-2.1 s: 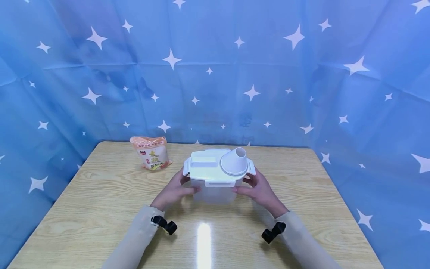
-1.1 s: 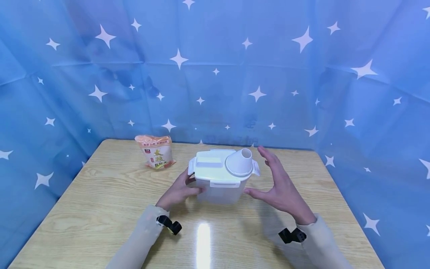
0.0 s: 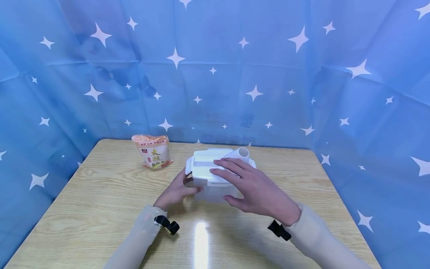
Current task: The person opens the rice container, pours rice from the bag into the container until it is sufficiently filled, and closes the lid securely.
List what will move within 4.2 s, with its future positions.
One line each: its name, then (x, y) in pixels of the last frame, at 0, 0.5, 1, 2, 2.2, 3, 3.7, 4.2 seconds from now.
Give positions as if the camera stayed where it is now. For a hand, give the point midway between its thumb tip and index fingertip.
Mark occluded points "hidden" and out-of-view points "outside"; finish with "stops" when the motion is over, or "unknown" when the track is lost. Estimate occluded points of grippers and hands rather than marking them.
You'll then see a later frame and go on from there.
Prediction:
right hand: (223, 186) (218, 184) (219, 178) (218, 179) (218, 178) (217, 180) (219, 184) (216, 179)

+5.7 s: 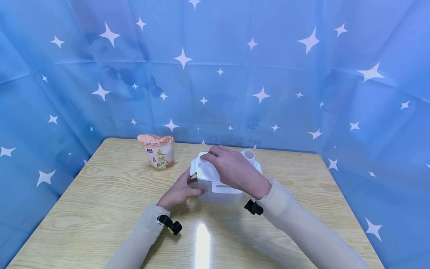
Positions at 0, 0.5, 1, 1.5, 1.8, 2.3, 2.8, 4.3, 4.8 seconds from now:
white container lid with spout: (226, 170) (227, 167) (242, 162) (264, 159) (273, 159) (285, 164) (288, 174) (280, 187) (283, 187)
right hand: (215, 163) (218, 160) (233, 156) (256, 150) (267, 149) (279, 154) (283, 165) (273, 181) (264, 172)

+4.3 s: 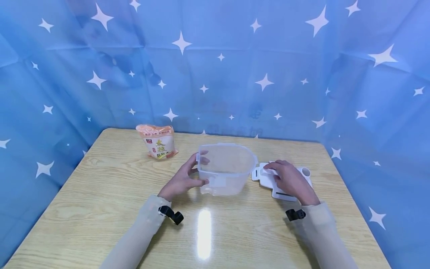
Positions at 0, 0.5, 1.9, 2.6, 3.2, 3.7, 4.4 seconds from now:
left hand: (213, 167) (213, 167) (213, 167) (209, 163) (190, 149) (157, 134) (150, 138)
right hand: (276, 172) (267, 164) (243, 165) stops

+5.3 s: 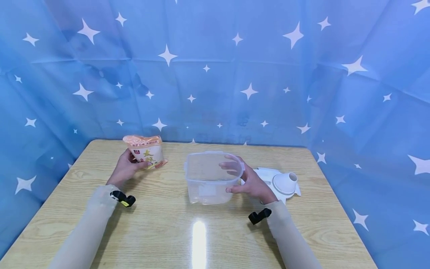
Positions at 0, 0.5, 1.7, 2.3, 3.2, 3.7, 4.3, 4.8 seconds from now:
orange and white rice bag: (145, 152) (146, 153) (147, 158) (149, 155) (151, 147) (151, 143) (156, 146) (157, 148)
right hand: (231, 172) (231, 172) (232, 172) (231, 172) (238, 159) (200, 167) (173, 163) (167, 163)

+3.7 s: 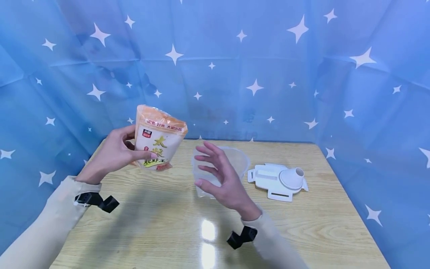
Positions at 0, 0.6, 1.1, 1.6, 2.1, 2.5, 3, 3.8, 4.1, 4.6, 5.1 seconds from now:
orange and white rice bag: (159, 139) (163, 142) (164, 144) (166, 146) (168, 148) (171, 149) (172, 149) (173, 149) stops
left hand: (159, 145) (162, 146) (164, 148) (166, 147) (168, 147) (170, 146) (171, 145) (173, 145) (175, 145) stops
right hand: (205, 162) (180, 157) (174, 158) (173, 161) (172, 163) (175, 164) (176, 163) (177, 163) (178, 164) (176, 164) (179, 161)

